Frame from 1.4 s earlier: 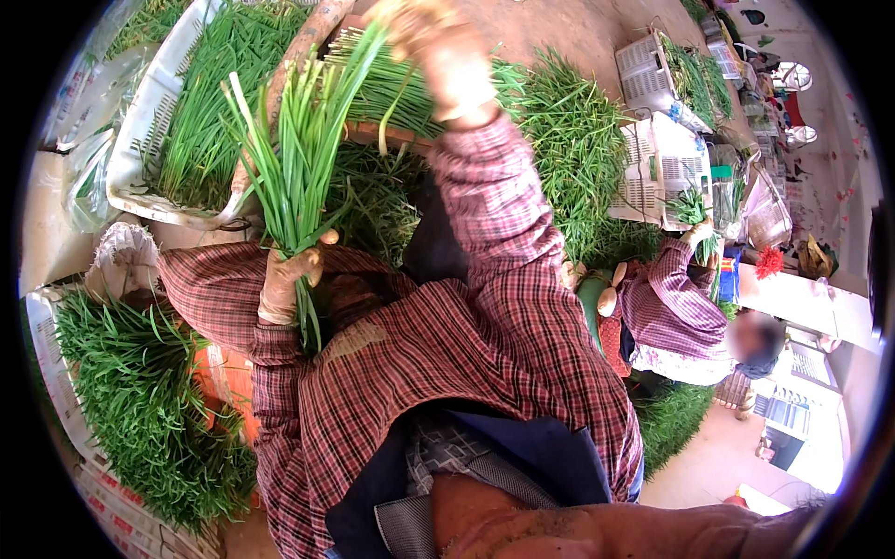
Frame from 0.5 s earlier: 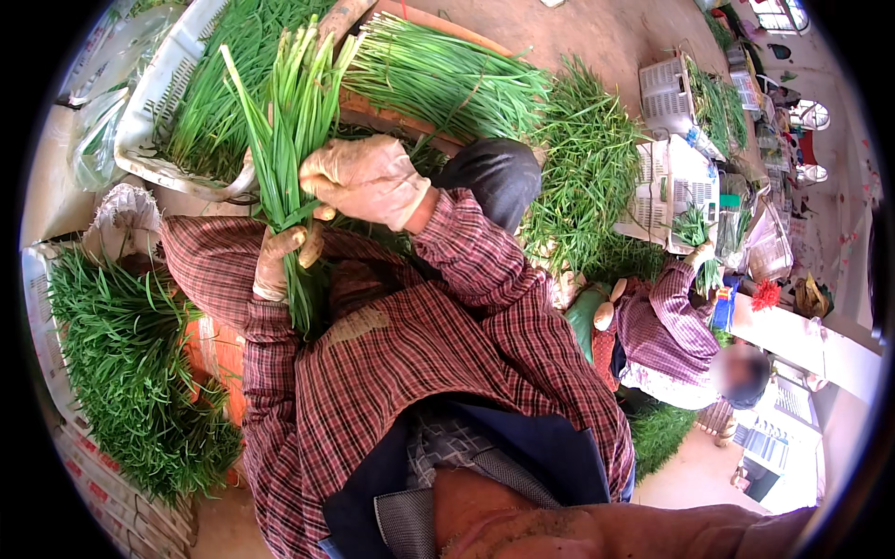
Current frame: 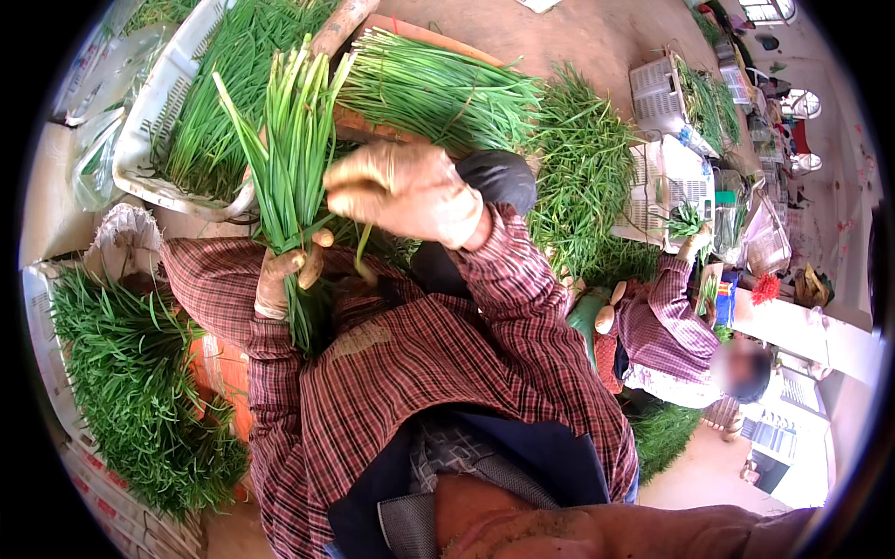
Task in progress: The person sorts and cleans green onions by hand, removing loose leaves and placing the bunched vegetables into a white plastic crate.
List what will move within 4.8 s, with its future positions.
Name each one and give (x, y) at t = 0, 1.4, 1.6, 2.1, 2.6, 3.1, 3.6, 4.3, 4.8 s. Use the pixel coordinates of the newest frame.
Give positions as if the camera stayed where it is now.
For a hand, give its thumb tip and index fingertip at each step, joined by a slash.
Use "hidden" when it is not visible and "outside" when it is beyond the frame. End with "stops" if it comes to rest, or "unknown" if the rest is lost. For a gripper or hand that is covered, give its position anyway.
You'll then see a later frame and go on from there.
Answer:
bunch of green onions: (292, 189) (325, 155) (313, 152) (309, 180) (296, 193) (278, 201) (278, 196) (286, 200) (284, 209)
left hand: (299, 252)/(327, 234) (275, 237)/(275, 180) (251, 243)/(260, 185) (226, 242)/(253, 188) (249, 241)/(235, 167) (232, 278)/(222, 213) (236, 275)/(221, 212) (249, 280)/(232, 220) (253, 280)/(241, 213)
right hand: (336, 201)/(332, 180) (395, 125)/(412, 67) (383, 132)/(395, 74) (372, 140)/(368, 106) (377, 140)/(359, 114) (441, 97)/(439, 84) (345, 136)/(359, 100) (374, 114)/(366, 92) (366, 143)/(362, 127)

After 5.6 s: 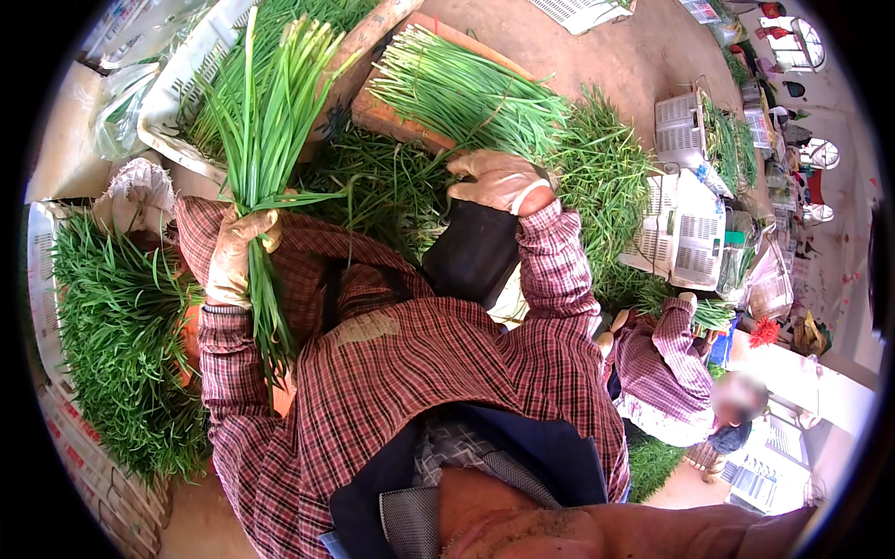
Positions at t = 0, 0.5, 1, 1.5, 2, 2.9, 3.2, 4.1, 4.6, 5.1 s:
bunch of green onions: (264, 161) (304, 156) (314, 160) (329, 177) (303, 157) (328, 165) (330, 166) (309, 158) (338, 153) (361, 150)
left hand: (270, 215)/(276, 198) (313, 228)/(319, 200) (313, 241)/(322, 215) (322, 245)/(330, 220) (310, 216)/(316, 196) (333, 232)/(336, 196) (329, 233)/(332, 200) (313, 216)/(324, 194) (332, 220)/(349, 194) (362, 232)/(383, 201)
right hand: (456, 189)/(457, 164) (385, 83)/(383, 53) (395, 74)/(405, 32) (400, 57)/(397, 44) (441, 156)/(436, 143) (392, 70)/(386, 48) (368, 31)/(390, 20) (642, 33)/(608, 24) (360, 167)/(320, 182) (347, 140)/(328, 123)

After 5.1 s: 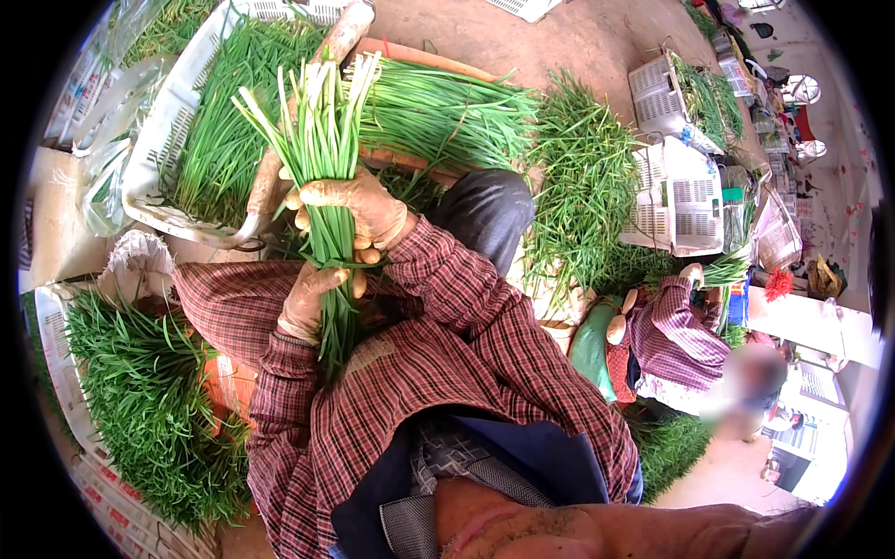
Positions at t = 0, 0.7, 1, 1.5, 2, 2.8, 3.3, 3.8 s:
bunch of green onions: (327, 196) (312, 228) (310, 236) (305, 235) (306, 216) (301, 215) (289, 220) (302, 223)
left hand: (345, 273)/(362, 237) (287, 216)/(294, 179) (275, 232)/(305, 162) (280, 209)/(291, 156) (285, 186)/(278, 166) (271, 181)/(279, 162) (226, 160)/(248, 130) (231, 193)/(262, 136)
right hand: (309, 192)/(290, 177) (315, 210)/(294, 224) (313, 212)/(290, 228) (318, 227)/(306, 237) (308, 243)/(309, 163) (314, 185)/(300, 185) (290, 141)/(277, 159) (303, 182)/(287, 204)

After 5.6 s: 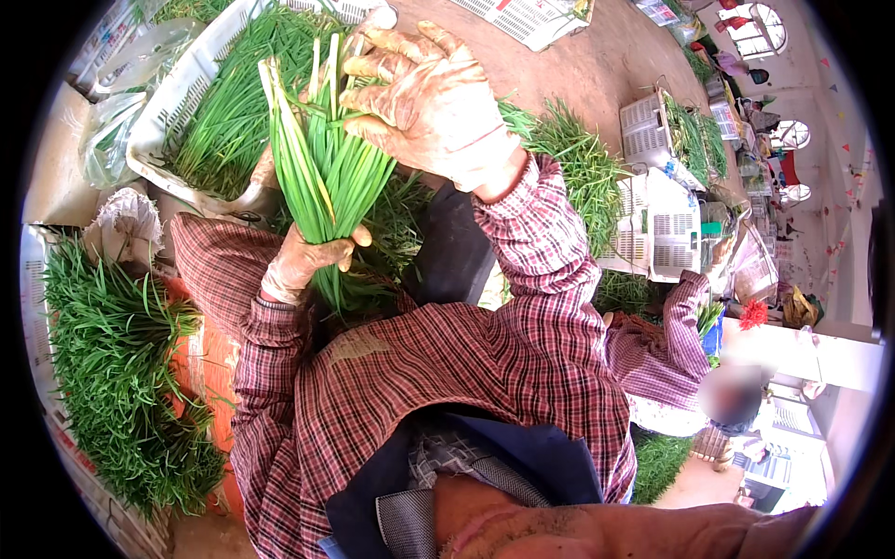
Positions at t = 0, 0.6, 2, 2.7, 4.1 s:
bunch of green onions: (327, 193) (332, 199) (341, 178) (335, 178) (302, 175)
left hand: (351, 247)/(360, 210) (339, 248)/(354, 219) (346, 228)/(356, 207) (343, 227)/(352, 207) (316, 208)/(328, 192)
right hand: (353, 134)/(352, 94) (396, 87)/(410, 73) (374, 123)/(357, 117) (525, 54)/(487, 49) (403, 193)/(394, 182)

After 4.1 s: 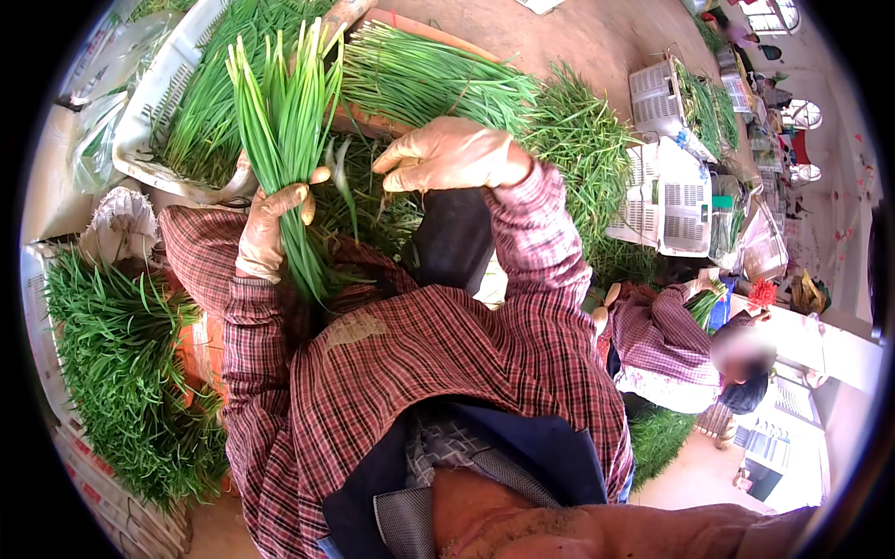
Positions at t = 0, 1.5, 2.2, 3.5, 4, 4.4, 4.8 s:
bunch of green onions: (287, 157) (354, 126) (351, 145) (341, 160) (419, 135) (453, 113) (339, 138)
single thin green onion stalk: hidden (296, 116) (285, 163) (195, 118) (175, 240) hidden hidden
left hand: (304, 190)/(316, 171) (308, 228)/(300, 185) (221, 128)/(218, 122) (246, 94)/(245, 88) unknown
right hand: (394, 168)/(385, 156) (335, 144)/(327, 118) (340, 177)/(319, 147) (332, 187)/(321, 159) (415, 95)/(406, 69) (491, 78)/(460, 30) (314, 138)/(305, 139)

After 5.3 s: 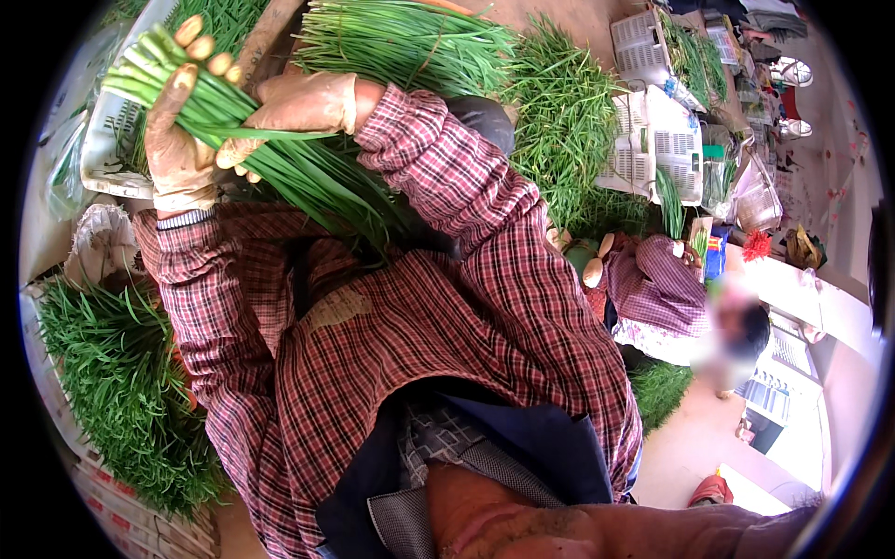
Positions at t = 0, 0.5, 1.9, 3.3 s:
bunch of green onions: (259, 140) (223, 159) (269, 152) (306, 163)
left hand: (176, 77)/(192, 25) (77, 171)/(79, 145) (140, 124)/(126, 103) (210, 212)/(223, 189)
right hand: (228, 156)/(248, 135) (394, 43)/(367, 34) (319, 55)/(310, 60) (427, 293)/(416, 278)

